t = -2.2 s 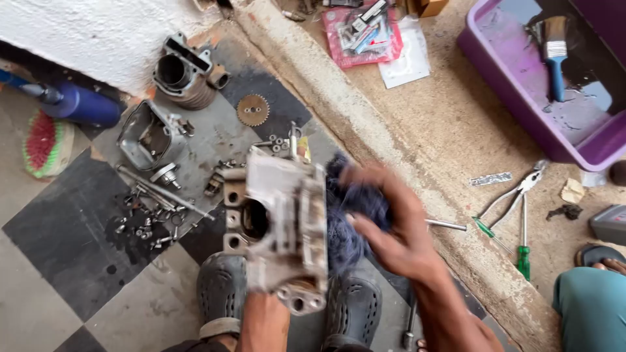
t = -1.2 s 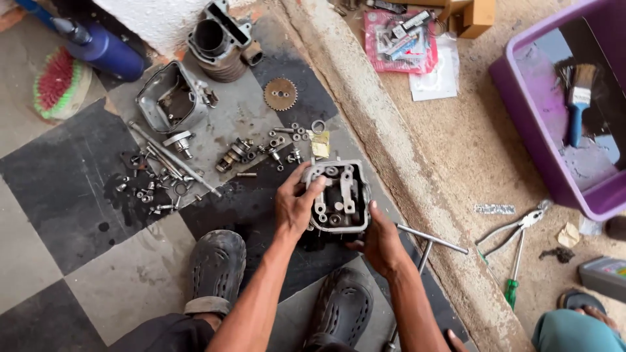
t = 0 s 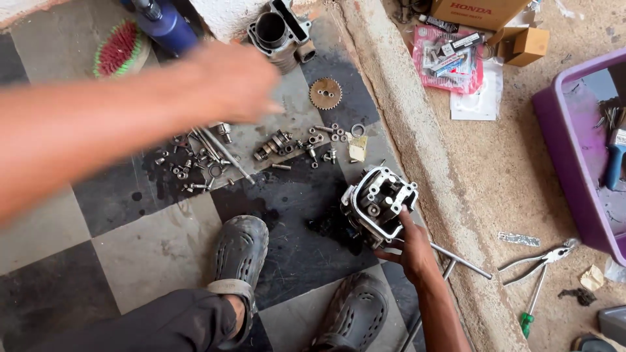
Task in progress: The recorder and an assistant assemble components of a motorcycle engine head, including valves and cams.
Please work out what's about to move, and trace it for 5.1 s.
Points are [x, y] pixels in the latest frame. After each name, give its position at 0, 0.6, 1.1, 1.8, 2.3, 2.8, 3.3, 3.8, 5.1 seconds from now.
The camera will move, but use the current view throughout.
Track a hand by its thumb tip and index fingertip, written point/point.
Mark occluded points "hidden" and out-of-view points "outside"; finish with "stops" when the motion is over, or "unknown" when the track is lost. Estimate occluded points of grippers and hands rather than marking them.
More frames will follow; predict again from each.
silver engine cylinder head: [380, 205] [377, 206] [377, 206] [398, 199] [403, 198] [407, 198] [404, 198] [400, 198] [410, 188]
steel camshaft with bearings: [273, 146] [274, 143] [296, 166] [414, 223] [410, 216] [403, 206] [398, 202] [424, 224] [414, 227]
left hand: [274, 118]/[240, 101] [273, 159]/[262, 137] [299, 176]/[309, 152] [388, 211]/[390, 152] [390, 205]/[400, 163] [393, 210]/[401, 171] [389, 216]/[392, 172] [376, 213]/[400, 171] [403, 243]/[428, 206]
right hand: [405, 207]/[386, 218] [434, 254]/[435, 257] [406, 252]/[408, 243] [431, 239]/[432, 230] [424, 228]/[426, 222] [418, 218]/[422, 216] [415, 213]/[420, 213] [449, 235]/[449, 231] [427, 245]/[435, 219]

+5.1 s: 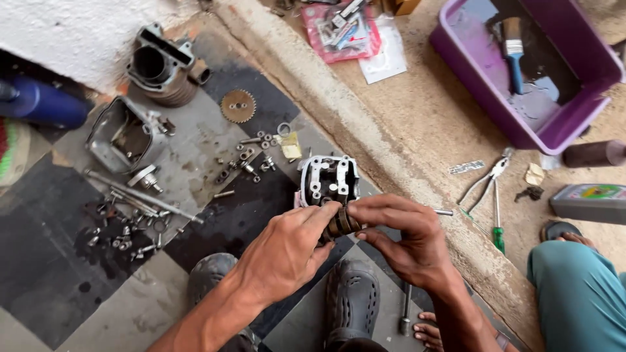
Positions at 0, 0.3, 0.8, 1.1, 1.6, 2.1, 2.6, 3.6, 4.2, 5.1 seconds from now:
steel camshaft with bearings: [339, 222] [338, 222] [340, 225] [339, 227] [341, 224] [352, 235] [337, 225] [322, 241] [286, 229] [256, 168]
left hand: [332, 248]/[336, 201] [329, 248]/[334, 201] [326, 249]/[333, 201] [327, 249]/[332, 186] [340, 245]/[333, 171] [335, 232]/[350, 201] [337, 246]/[323, 171] [315, 249]/[285, 188] [289, 234]/[293, 212] [269, 191]/[227, 106]
right hand: [354, 236]/[349, 209] [359, 234]/[355, 220] [358, 235]/[367, 191] [375, 212]/[364, 188] [356, 237]/[351, 211] [371, 224]/[354, 224] [356, 222]/[345, 210] [353, 233]/[323, 239] [434, 228]/[427, 212] [413, 253]/[455, 236]

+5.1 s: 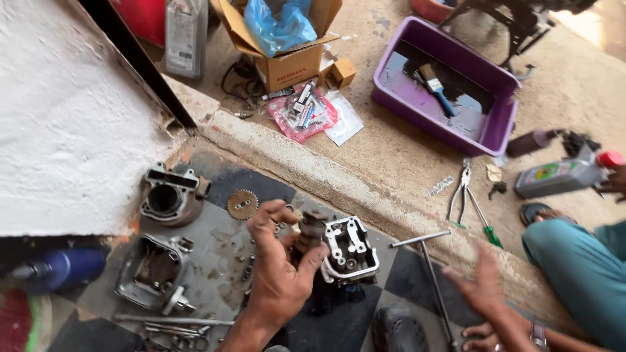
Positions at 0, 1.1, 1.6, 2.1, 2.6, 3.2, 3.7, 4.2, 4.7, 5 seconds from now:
steel camshaft with bearings: [310, 235] hidden [358, 119] [409, 53] [397, 69] [438, 21] outside outside outside outside
round orange oil bowl: [432, 9] outside outside outside [446, 6] stops
right hand: [448, 271]/[477, 243] [493, 48]/[502, 37] [433, 34]/[432, 33] [414, 40]/[416, 42] [423, 26]/[441, 35] outside outside outside outside outside/[470, 9]

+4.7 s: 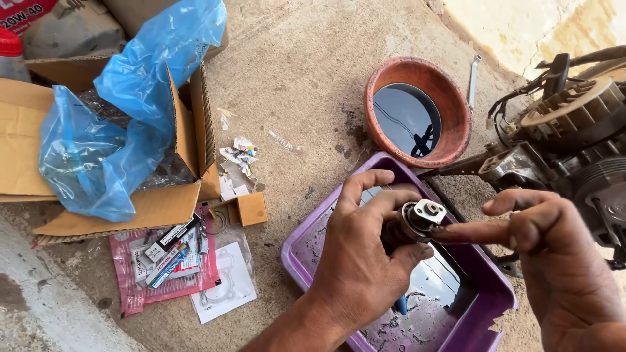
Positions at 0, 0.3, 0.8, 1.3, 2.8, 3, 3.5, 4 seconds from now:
steel camshaft with bearings: [413, 223] [394, 221] [363, 195] [404, 206] [401, 220] [392, 218] [367, 199] [365, 223]
left hand: [432, 254]/[401, 184] [407, 240]/[373, 164] [378, 218]/[359, 176] [424, 235]/[401, 190] [416, 231]/[370, 138] [405, 226]/[358, 136] [390, 223]/[338, 158] [380, 238]/[336, 165]
right hand: [534, 221]/[530, 221] [451, 115]/[444, 132] [451, 116]/[425, 137] outside/[477, 197] [403, 126]/[427, 138] [405, 126]/[424, 142] [540, 221]/[442, 193] [379, 238]/[366, 201]

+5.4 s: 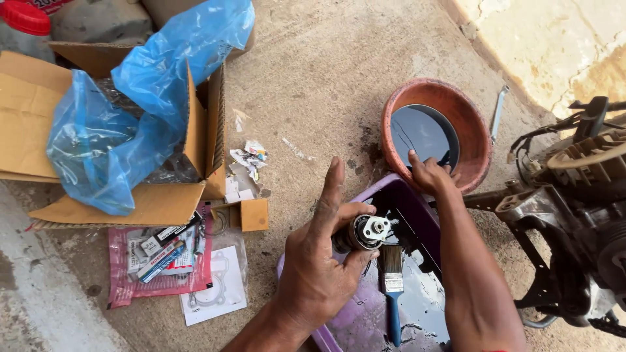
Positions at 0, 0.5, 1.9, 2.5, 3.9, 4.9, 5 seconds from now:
steel camshaft with bearings: [364, 232] [371, 227] [350, 219] [336, 215] [353, 234] [345, 237] [343, 237]
left hand: [378, 245]/[334, 161] [390, 245]/[335, 154] [369, 232]/[359, 196] [325, 206]/[336, 197] [324, 219]/[341, 228] [322, 221]/[333, 224] [320, 223]/[329, 220]
right hand: [417, 151]/[435, 160] [573, 236]/[480, 222] [432, 149]/[438, 158] [450, 134]/[443, 155] [438, 314]/[401, 260] [419, 141]/[429, 158] [426, 137]/[435, 152]

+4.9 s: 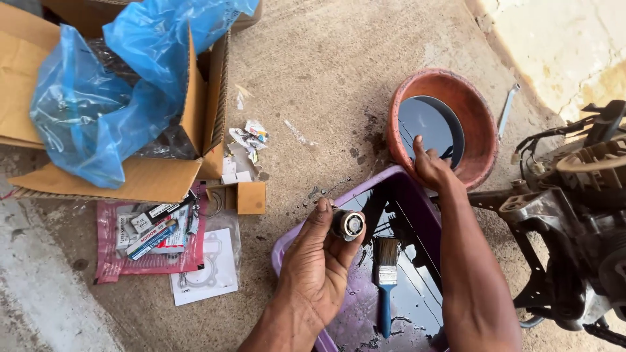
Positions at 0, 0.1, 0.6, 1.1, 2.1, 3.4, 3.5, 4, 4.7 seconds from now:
steel camshaft with bearings: [347, 224] [346, 223] [359, 226] [358, 230] outside outside outside outside outside
left hand: [325, 206]/[336, 210] [324, 207]/[332, 206] [336, 207]/[351, 216] [336, 211]/[351, 220] outside/[59, 289] outside outside outside outside
right hand: [424, 134]/[431, 152] [432, 130]/[438, 146] [535, 271]/[435, 231] [493, 309]/[417, 248] outside outside outside outside outside

